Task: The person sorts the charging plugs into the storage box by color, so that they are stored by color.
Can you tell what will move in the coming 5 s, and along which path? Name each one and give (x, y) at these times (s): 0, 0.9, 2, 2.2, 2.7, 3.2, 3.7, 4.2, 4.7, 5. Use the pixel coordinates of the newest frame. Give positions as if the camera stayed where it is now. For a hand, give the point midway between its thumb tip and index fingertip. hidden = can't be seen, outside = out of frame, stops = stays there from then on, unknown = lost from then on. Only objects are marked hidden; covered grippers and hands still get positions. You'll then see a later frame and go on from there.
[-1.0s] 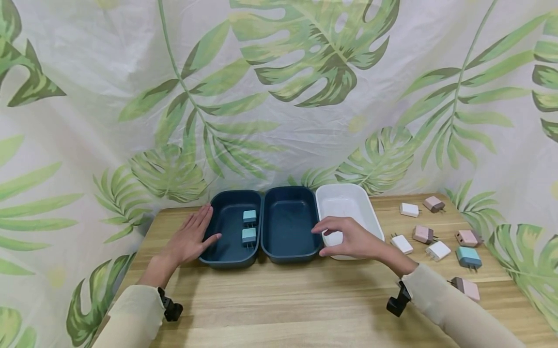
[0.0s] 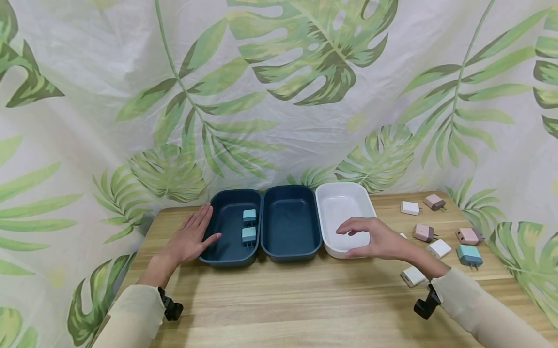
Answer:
right hand: (330, 243) (354, 240) (382, 238) (387, 237) (400, 237) (417, 239) (434, 243) (444, 246) (448, 251) (449, 253)

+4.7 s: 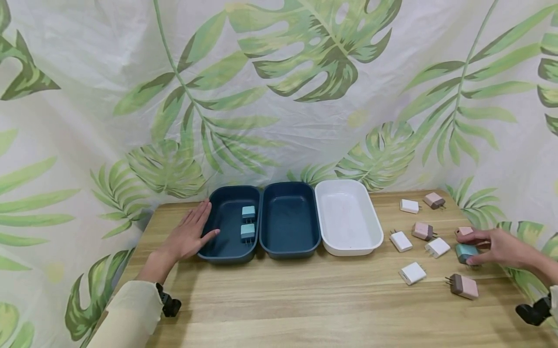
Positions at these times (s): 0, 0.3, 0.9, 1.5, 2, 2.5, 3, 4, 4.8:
teal charging plug: (467, 254) (467, 254) (467, 254) (468, 253) (463, 251) (457, 245) (450, 238) (427, 227) (398, 225)
right hand: (447, 249) (448, 252) (450, 253) (451, 251) (446, 249) (439, 244) (432, 238) (410, 226) (383, 225)

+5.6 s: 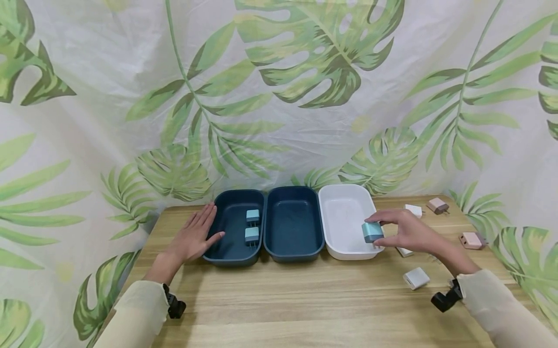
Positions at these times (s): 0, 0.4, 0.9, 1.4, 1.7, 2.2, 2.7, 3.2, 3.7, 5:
teal charging plug: (372, 231) (358, 231) (339, 231) (320, 231) (311, 231) (294, 232) (276, 233) (259, 236) (250, 236) (244, 248)
right hand: (358, 232) (344, 233) (325, 233) (305, 232) (297, 233) (279, 234) (262, 234) (246, 236) (235, 237) (229, 241)

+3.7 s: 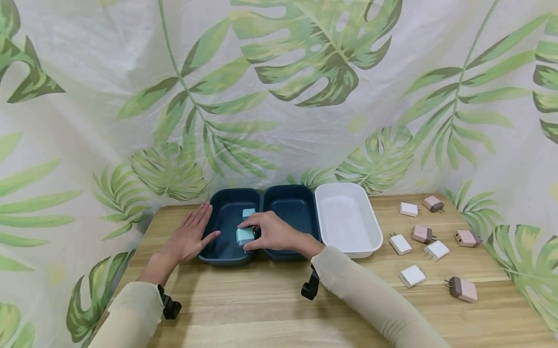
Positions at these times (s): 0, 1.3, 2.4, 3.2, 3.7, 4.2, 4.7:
teal charging plug: (246, 236) (240, 248) (237, 248) (237, 248) hidden hidden hidden
right hand: (231, 237) (225, 241) (237, 243) (268, 247) (287, 252) (307, 259) (326, 264)

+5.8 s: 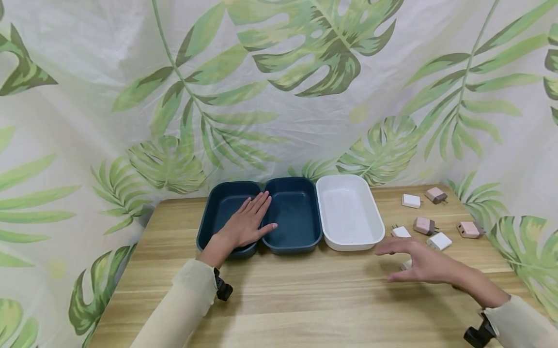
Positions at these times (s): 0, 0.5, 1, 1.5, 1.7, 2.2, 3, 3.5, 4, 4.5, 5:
white charging plug: (410, 266) (410, 266) (410, 266) (415, 269) (415, 270) (414, 270) (413, 267) (413, 266) (413, 262) (410, 250) (400, 240)
right hand: (369, 264) (383, 266) (392, 267) (393, 269) (393, 268) (392, 269) (392, 268) (392, 266) (393, 261) (392, 250) (381, 241)

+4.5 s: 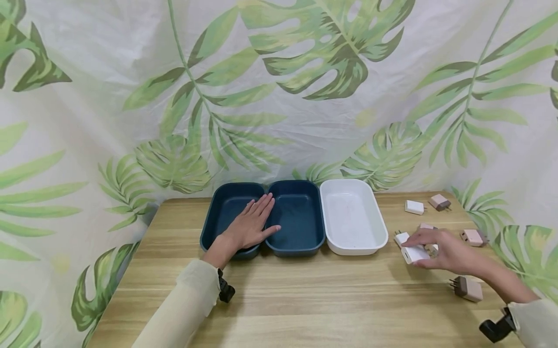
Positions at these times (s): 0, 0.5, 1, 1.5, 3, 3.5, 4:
white charging plug: (415, 254) (405, 244) (386, 234) (368, 229) (317, 207) (308, 205) (302, 202)
right hand: (395, 255) (384, 245) (366, 235) (349, 231) (301, 209) (292, 207) (286, 202)

